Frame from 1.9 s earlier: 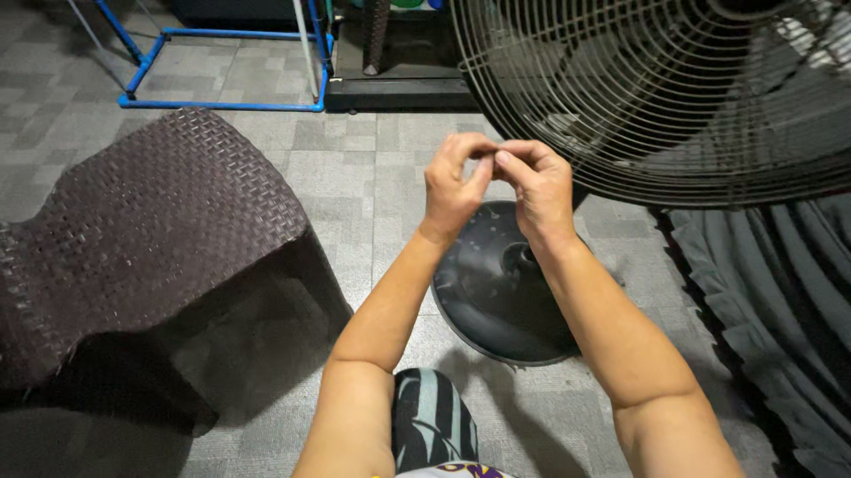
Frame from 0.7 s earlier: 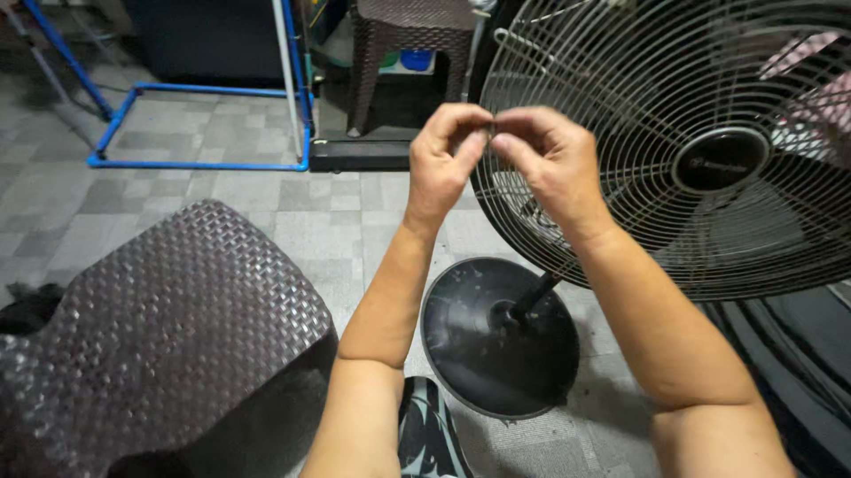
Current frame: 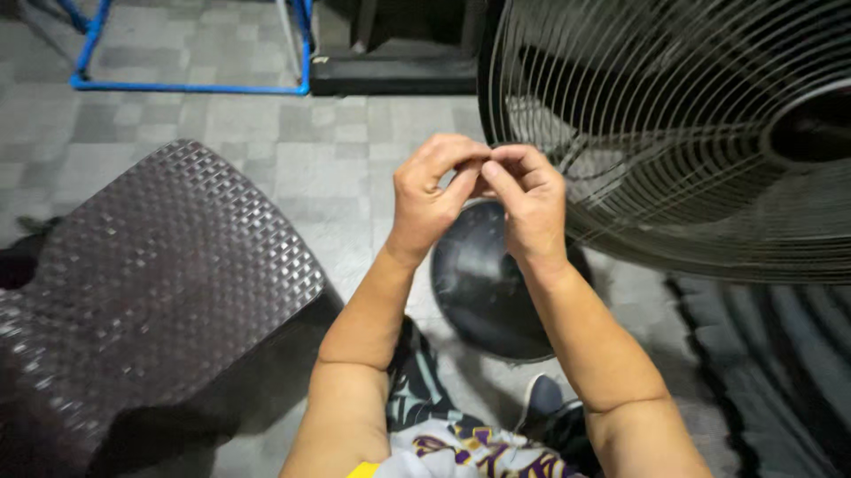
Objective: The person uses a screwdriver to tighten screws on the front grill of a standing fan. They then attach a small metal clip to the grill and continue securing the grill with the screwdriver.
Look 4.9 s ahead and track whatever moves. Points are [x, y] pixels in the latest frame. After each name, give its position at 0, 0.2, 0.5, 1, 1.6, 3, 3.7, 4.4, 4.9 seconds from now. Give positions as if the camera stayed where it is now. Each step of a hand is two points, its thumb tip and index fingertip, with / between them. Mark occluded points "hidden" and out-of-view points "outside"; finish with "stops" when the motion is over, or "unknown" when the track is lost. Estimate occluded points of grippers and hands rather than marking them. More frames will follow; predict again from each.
small metal clip: [484, 162] [472, 188] [467, 198] [481, 197] [500, 162] [499, 156] [515, 163] [519, 171] [510, 152]
left hand: [473, 165]/[480, 153] [465, 193]/[469, 181] [464, 201]/[460, 188] [479, 205]/[474, 194] [494, 175]/[493, 164] [501, 164]/[497, 140] [512, 170]/[511, 151] [519, 178]/[512, 159] [511, 157]/[504, 144]
right hand: [491, 165]/[490, 156] [478, 190]/[474, 187] [480, 197]/[475, 196] [490, 201]/[489, 199] [524, 194]/[510, 170] [511, 181]/[503, 163] [522, 178]/[507, 157] [534, 184]/[517, 164] [525, 169]/[503, 151]

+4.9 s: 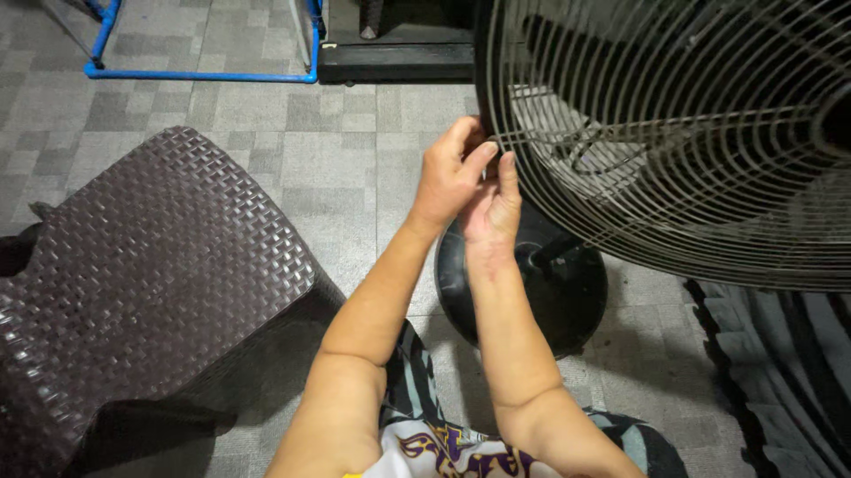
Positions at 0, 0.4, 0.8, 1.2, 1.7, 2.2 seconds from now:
small metal clip: [492, 139] [477, 143] [484, 142] [476, 140] [473, 134] [470, 130]
left hand: [493, 144]/[486, 131] [480, 151]/[468, 120] [478, 151]/[475, 142] [474, 148]/[467, 141] [471, 138]/[464, 130] [466, 137]/[462, 127]
right hand: [510, 158]/[490, 139] [500, 160]/[489, 146] [497, 166]/[473, 148] [510, 181]/[501, 151] [511, 172]/[491, 148] [511, 166]/[485, 145]

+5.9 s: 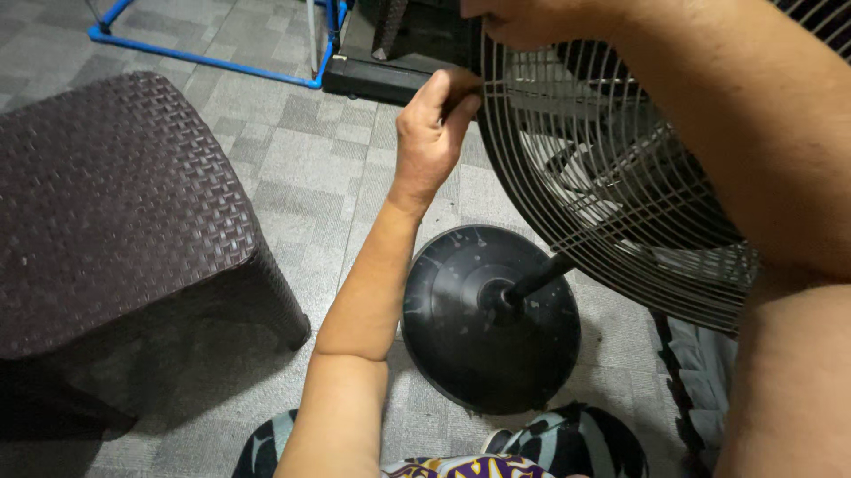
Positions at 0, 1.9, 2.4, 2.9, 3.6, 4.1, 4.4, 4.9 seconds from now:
left hand: [475, 96]/[472, 82] [381, 127]/[378, 105] [456, 95]/[459, 78] [448, 88]/[448, 71] [464, 92]/[465, 75] [452, 86]/[469, 64] [455, 98]/[465, 71] [452, 111]/[454, 112]

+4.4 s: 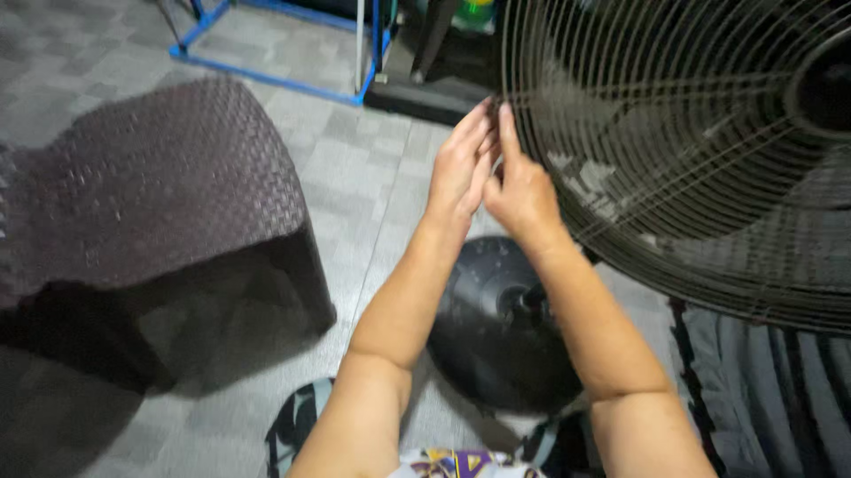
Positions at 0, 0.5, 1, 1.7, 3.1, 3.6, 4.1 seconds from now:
left hand: [482, 117]/[491, 96] [478, 128]/[480, 129] [479, 119]/[491, 107] [460, 125]/[476, 122] outside outside outside
right hand: [486, 165]/[509, 99] [494, 180]/[505, 128] [497, 174]/[514, 116] [499, 189]/[502, 145] outside outside outside

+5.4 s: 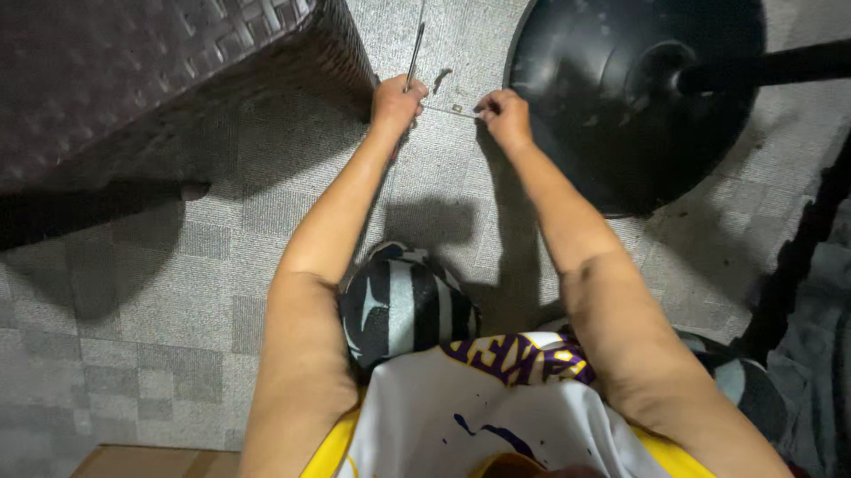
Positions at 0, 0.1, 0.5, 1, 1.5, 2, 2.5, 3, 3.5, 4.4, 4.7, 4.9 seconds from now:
red-handled screwdriver: [410, 80] [412, 89] [397, 113] [387, 135] [396, 116] [421, 94] [452, 132] [449, 164] [464, 161] [473, 167] [477, 166] [485, 167]
small metal clip: [457, 108] [457, 108] [458, 134] [459, 164] [488, 160] [498, 107] [483, 124] [492, 136] [499, 137] stops
left hand: [423, 90]/[423, 95] [426, 98]/[422, 103] [405, 119]/[399, 104] [397, 138]/[392, 140] [402, 122]/[389, 119] [432, 89]/[435, 85] [476, 133]/[483, 122] [488, 150]/[492, 140] [483, 149]/[494, 139] [475, 155]/[494, 137] [480, 150]/[497, 132] [486, 151]/[502, 128]
right hand: [483, 114]/[483, 105] [473, 117]/[475, 104] [467, 114]/[468, 110] [462, 153]/[463, 154] [493, 157]/[489, 153] [514, 108]/[512, 100] [503, 120]/[488, 123] [501, 126]/[489, 132] [509, 129]/[488, 134] [521, 130]/[485, 132] [524, 131]/[489, 129] [521, 126]/[493, 123]

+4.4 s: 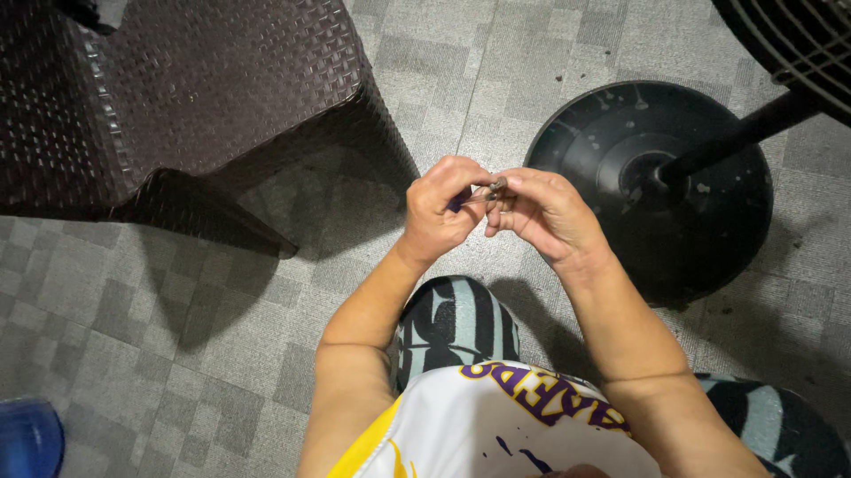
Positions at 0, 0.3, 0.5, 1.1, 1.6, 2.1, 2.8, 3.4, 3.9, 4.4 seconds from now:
red-handled screwdriver: [476, 198] [478, 195] [485, 197] [508, 102] [528, 72] [561, 93] [579, 46] outside outside outside
small metal clip: [499, 183] [499, 182] [502, 181] [548, 113] [585, 88] [609, 121] [637, 61] outside outside outside
left hand: [480, 195]/[490, 177] [483, 190]/[491, 172] [488, 191]/[495, 170] [534, 125]/[536, 113] [571, 94]/[579, 75] [602, 123]/[608, 106] [627, 63]/[634, 44] outside outside outside
right hand: [516, 179]/[490, 183] [517, 177]/[492, 179] [515, 175]/[495, 177] [561, 105]/[541, 124] [591, 98]/[581, 99] [618, 127]/[613, 131] [645, 67]/[642, 62] outside outside outside

